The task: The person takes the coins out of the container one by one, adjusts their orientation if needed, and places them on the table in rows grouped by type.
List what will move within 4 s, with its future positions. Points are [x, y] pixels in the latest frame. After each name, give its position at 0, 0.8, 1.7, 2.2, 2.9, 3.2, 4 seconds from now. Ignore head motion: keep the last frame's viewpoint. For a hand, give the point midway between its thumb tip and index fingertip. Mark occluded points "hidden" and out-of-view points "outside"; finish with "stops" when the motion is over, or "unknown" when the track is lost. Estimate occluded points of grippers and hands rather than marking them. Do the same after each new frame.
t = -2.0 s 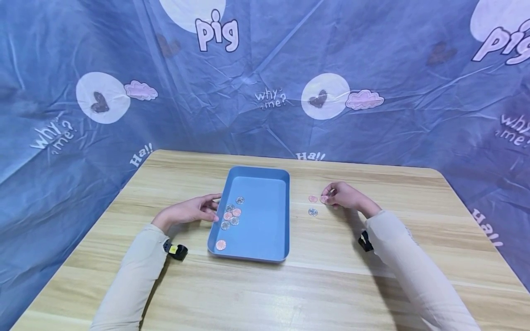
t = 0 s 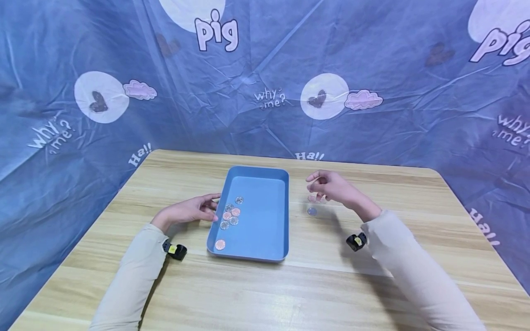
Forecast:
right hand: [314, 186] [273, 178] [248, 188] [240, 203] [239, 213] stops

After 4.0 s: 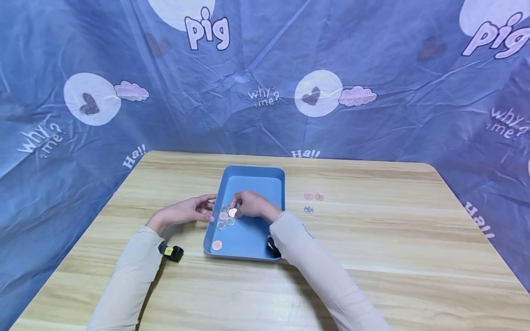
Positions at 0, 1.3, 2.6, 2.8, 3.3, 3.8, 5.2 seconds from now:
copper coin: [233, 212] [229, 207] [244, 180] [257, 181] [286, 175] [313, 177] [329, 194]
right hand: [238, 216] [231, 209] [249, 180] [261, 181] [293, 176] [320, 178] [336, 195]

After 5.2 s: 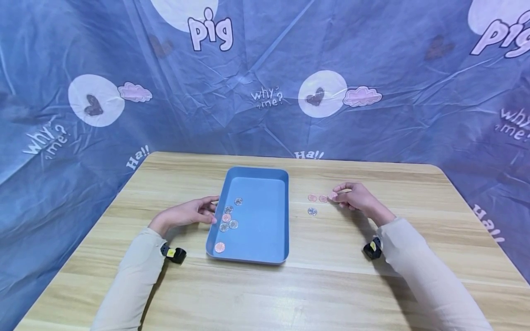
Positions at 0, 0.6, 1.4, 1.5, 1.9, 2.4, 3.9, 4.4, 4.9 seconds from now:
right hand: [340, 197] [340, 199] [342, 202] [342, 202] [341, 200] [342, 193] [268, 177] [248, 188] [240, 195]

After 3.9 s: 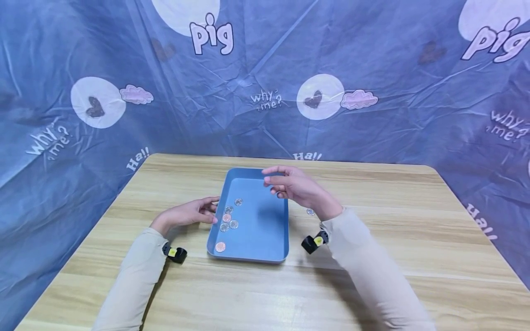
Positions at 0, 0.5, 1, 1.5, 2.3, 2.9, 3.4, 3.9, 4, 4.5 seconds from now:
right hand: [269, 177] [248, 188] [241, 195] [239, 212] [240, 224] [237, 227] [239, 226] stops

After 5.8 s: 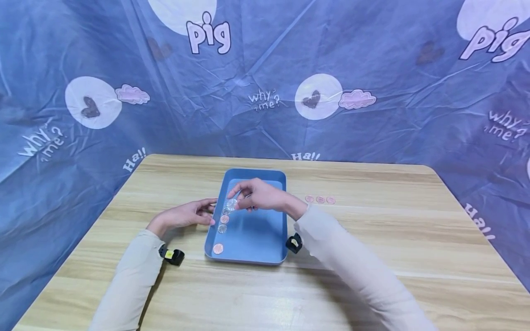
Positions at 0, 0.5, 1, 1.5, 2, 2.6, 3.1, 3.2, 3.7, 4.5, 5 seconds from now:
silver coin: [232, 205] [267, 197] [299, 193] [317, 200] [321, 208] [322, 211] stops
right hand: [236, 205] [271, 197] [304, 194] [323, 202] [327, 210] [328, 213] [327, 214] [327, 214] [329, 214] [337, 193] [324, 177]

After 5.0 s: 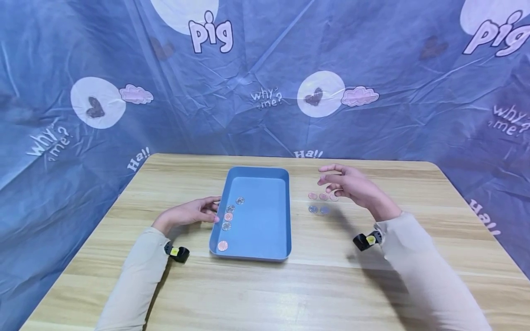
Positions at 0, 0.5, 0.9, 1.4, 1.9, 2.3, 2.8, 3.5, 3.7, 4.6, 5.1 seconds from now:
right hand: [327, 174] [291, 163] [266, 167] [250, 178] [245, 190] [245, 197] [243, 202] stops

